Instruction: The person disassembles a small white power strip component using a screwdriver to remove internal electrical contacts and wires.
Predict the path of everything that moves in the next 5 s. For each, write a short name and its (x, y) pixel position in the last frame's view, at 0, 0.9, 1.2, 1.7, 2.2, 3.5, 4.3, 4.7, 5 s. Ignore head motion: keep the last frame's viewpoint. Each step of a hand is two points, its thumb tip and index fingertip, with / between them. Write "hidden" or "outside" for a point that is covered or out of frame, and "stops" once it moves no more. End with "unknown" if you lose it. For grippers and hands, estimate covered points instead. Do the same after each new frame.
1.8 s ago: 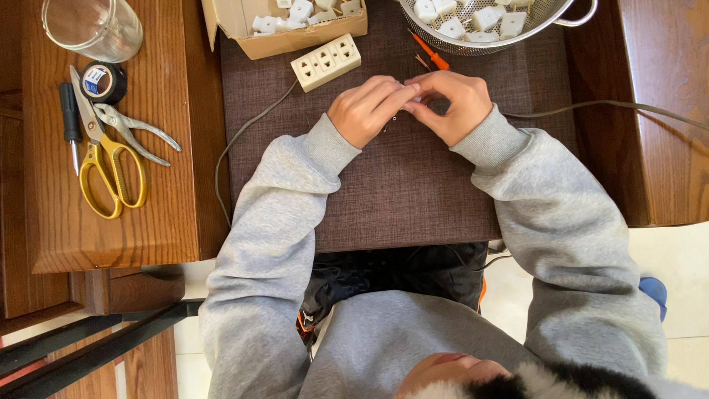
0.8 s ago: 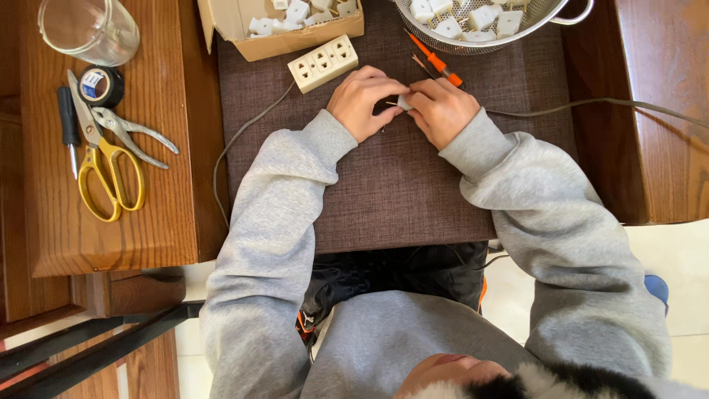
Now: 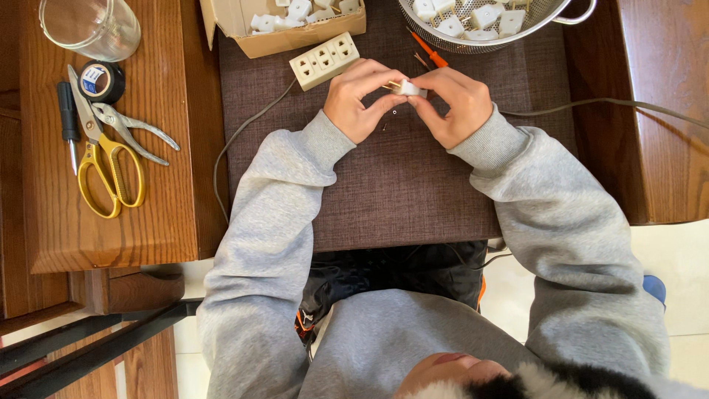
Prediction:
white two-pin plug: (410, 89) (386, 72) (387, 67) (406, 87) (405, 90) (395, 91) (398, 87) (380, 72) (380, 74)
left hand: (406, 92)/(406, 80) (382, 70)/(380, 56) (383, 81)/(381, 51) (404, 100)/(403, 86) (405, 101)/(398, 104) (394, 101)/(400, 78) (396, 101)/(399, 75) (380, 79)/(382, 59) (380, 81)/(382, 63)
right hand: (413, 95)/(412, 85) (397, 114)/(395, 109) (410, 108)/(411, 110) (417, 85)/(418, 89) (414, 87)/(416, 88) (406, 98)/(403, 97) (415, 84)/(414, 76) (453, 80)/(468, 83) (447, 68)/(448, 55)

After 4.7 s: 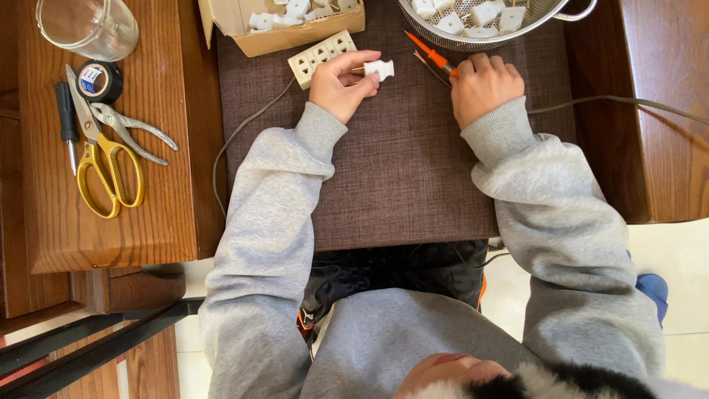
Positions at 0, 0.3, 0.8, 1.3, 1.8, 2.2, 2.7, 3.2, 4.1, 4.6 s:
orange screwdriver: (436, 58) (433, 54) (417, 77) (414, 79) (407, 87) (402, 84) (416, 87) (421, 84) stops
right hand: (453, 77)/(468, 80) (446, 65)/(447, 52) (440, 78)/(435, 73) (436, 83)/(431, 78) (438, 103)/(418, 92) (422, 92)/(410, 87) (409, 94)/(432, 87) (428, 87)/(432, 78) (421, 83)/(433, 80) (421, 91)/(427, 83)

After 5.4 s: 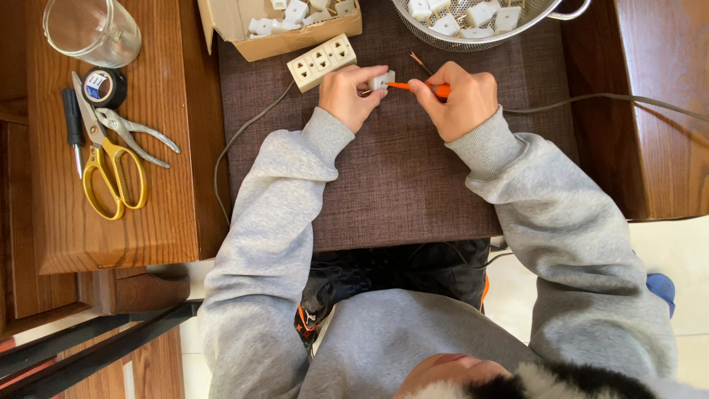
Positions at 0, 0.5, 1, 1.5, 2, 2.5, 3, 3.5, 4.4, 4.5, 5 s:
white two-pin plug: (382, 81) (380, 76) (381, 80) (380, 78) (380, 78) (380, 78) (381, 77) (378, 75) (399, 92) stops
orange screwdriver: (421, 88) (402, 84) (406, 89) (418, 93) (421, 89) (423, 88) (424, 86) (437, 59) (462, 60) stops
left hand: (386, 91)/(387, 69) (384, 87)/(385, 63) (381, 88)/(387, 66) (382, 89)/(386, 66) (383, 89)/(387, 64) (384, 89)/(386, 64) (384, 88)/(387, 65) (377, 79)/(383, 64) (396, 98)/(401, 72) (399, 100)/(396, 56) (393, 95)/(390, 53)
right hand: (413, 83)/(434, 90) (410, 90)/(411, 83) (415, 91)/(416, 90) (413, 96)/(419, 87) (414, 86)/(420, 90) (414, 83)/(422, 93) (417, 84)/(422, 90) (450, 71)/(442, 54) (404, 101)/(410, 86) (407, 98)/(411, 89) (402, 104)/(414, 92)

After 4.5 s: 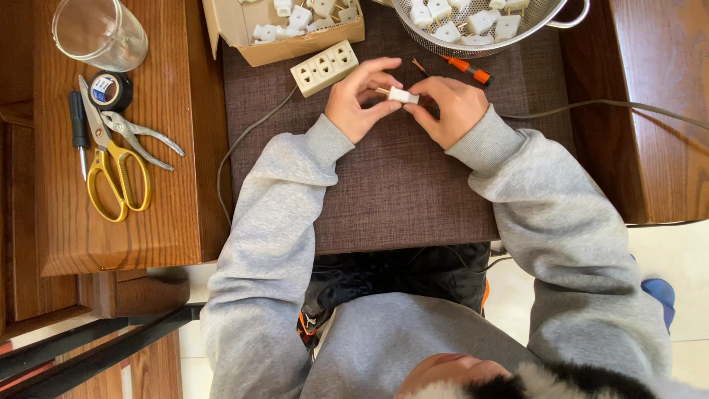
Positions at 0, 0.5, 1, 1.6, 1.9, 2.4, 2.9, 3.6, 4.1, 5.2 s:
white two-pin plug: (402, 95) (398, 95) (407, 96) (406, 94) (402, 98) (399, 97) (387, 81) hidden hidden hidden
left hand: (401, 105)/(399, 62) (395, 100)/(392, 59) (400, 102)/(398, 74) (399, 101)/(407, 79) (393, 95)/(400, 81) (399, 108)/(405, 76) (387, 91)/(388, 72) (321, 12)/(339, 1) (404, 111)/(410, 105) (389, 82)/(390, 72)
right hand: (409, 104)/(413, 94) (404, 109)/(416, 97) (407, 102)/(414, 93) (423, 86)/(409, 84) (403, 105)/(402, 89) (417, 94)/(409, 66) (418, 93)/(411, 80) (414, 97)/(409, 90) outside (395, 65)/(386, 54)

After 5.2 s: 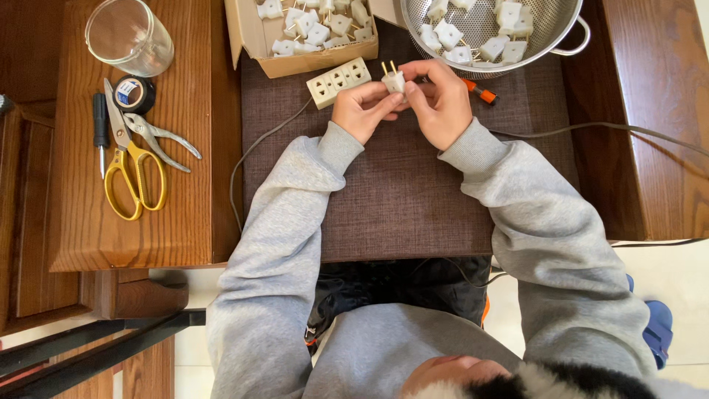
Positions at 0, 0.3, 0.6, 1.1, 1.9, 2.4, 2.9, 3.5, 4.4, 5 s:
white two-pin plug: (394, 82) (399, 86) (387, 82) (386, 79) (387, 82) (383, 74) stops
orange screwdriver: (473, 88) (473, 88) (473, 88) (457, 82) (434, 81) (431, 94) stops
left hand: (401, 97)/(402, 88) (404, 102)/(395, 82) (392, 90)/(388, 74) (391, 92)/(384, 62) (387, 90)/(387, 65) (383, 87)/(385, 67) (383, 86)/(384, 70) (385, 90)/(384, 78) (384, 90)/(375, 76) (386, 90)/(382, 77)
right hand: (408, 82)/(401, 71) (404, 87)/(404, 78) (405, 94)/(404, 79) (484, 92)/(484, 100) (436, 87)/(441, 79) (436, 98)/(436, 95) (438, 95)/(436, 95) (431, 97)/(434, 93) (436, 95)/(435, 94) (453, 89)/(443, 81)

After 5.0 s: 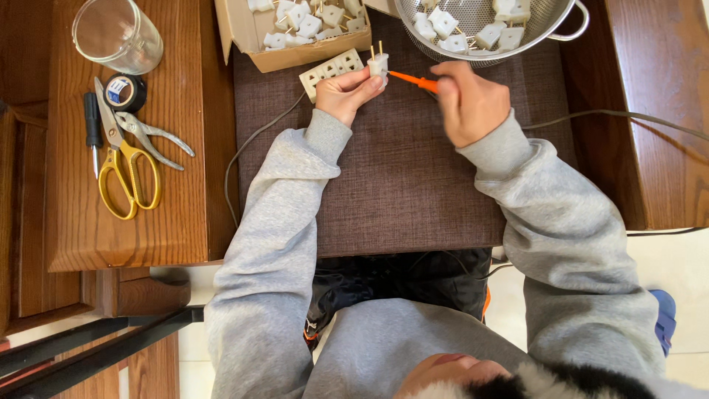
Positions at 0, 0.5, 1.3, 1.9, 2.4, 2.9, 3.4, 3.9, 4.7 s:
white two-pin plug: (378, 67) (380, 68) (384, 72) (384, 73) (386, 73) (392, 86) (380, 71) (382, 73) (406, 106)
orange screwdriver: (422, 82) (428, 79) (431, 83) (431, 83) (450, 80) (449, 73) (442, 70) (432, 76) (416, 72)
left hand: (380, 81)/(376, 67) (381, 83)/(377, 67) (383, 85)/(379, 71) (383, 84)/(381, 71) (386, 85)/(383, 72) (392, 92)/(391, 83) (372, 75)/(377, 70) (384, 81)/(374, 43) (399, 97)/(408, 86)
right hand: (447, 78)/(436, 70) (455, 71)/(443, 64) (446, 79)/(448, 68) (454, 72)/(455, 74) (476, 74)/(480, 72) (468, 68)/(469, 71) (455, 68)/(453, 69) (445, 94)/(451, 75) (410, 115)/(406, 89)

